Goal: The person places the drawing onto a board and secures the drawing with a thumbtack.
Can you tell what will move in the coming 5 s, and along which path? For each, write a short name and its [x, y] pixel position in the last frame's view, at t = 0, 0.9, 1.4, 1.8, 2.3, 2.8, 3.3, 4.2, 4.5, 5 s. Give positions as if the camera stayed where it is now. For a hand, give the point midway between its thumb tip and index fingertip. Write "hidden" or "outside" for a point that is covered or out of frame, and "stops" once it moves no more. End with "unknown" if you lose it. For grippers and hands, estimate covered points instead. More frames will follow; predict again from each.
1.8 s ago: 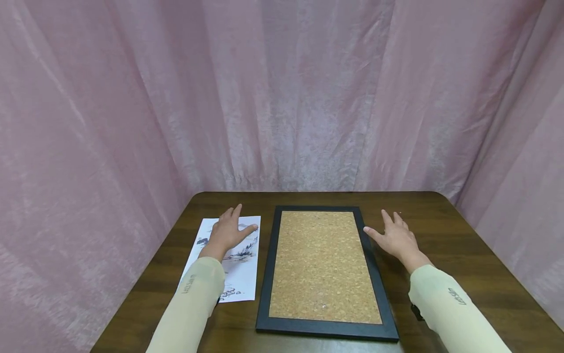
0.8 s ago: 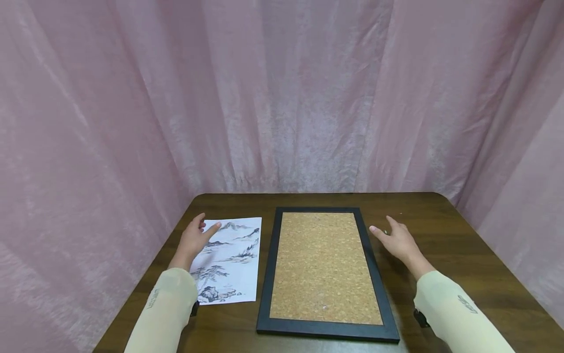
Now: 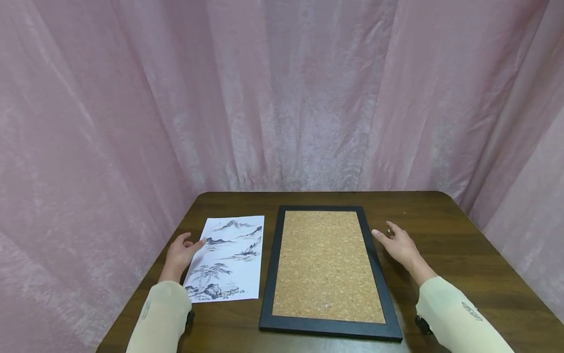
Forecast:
ink landscape drawing on white paper: [227, 257] [227, 257] [227, 257] [227, 257] [227, 257] [228, 256] [228, 256] [227, 256] [229, 255] [227, 232]
left hand: [194, 237] [193, 252] [194, 254] [193, 255] [195, 255] [195, 257] [194, 257] [192, 255] [195, 251] [195, 236]
right hand: [377, 224] [377, 227] [383, 224] [394, 220] [396, 221] [390, 224] [388, 227] stops

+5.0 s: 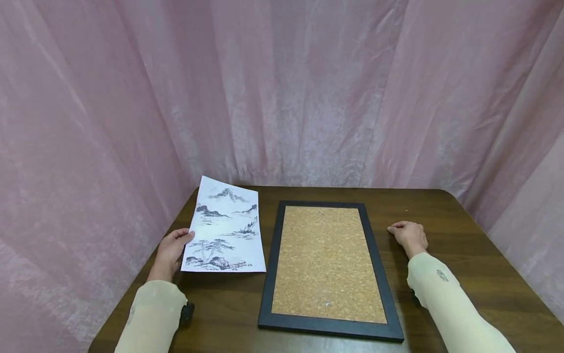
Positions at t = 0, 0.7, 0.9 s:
ink landscape drawing on white paper: [226, 227] [250, 206] [258, 205]
left hand: [192, 231] [217, 209] [228, 206]

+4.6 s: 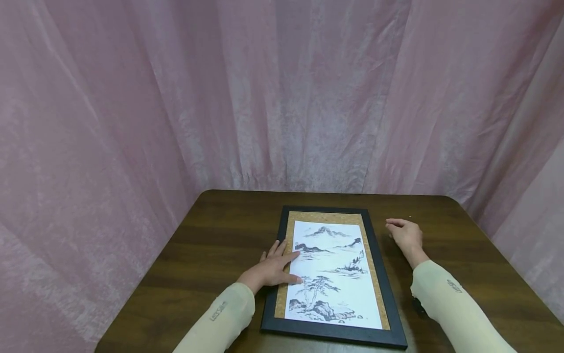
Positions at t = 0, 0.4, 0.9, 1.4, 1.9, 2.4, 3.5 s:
small white thumbtack: [387, 225] [377, 221] [355, 219] [338, 222] [332, 226] stops
right hand: [384, 222] [373, 219] [351, 218] [335, 221] [329, 226] stops

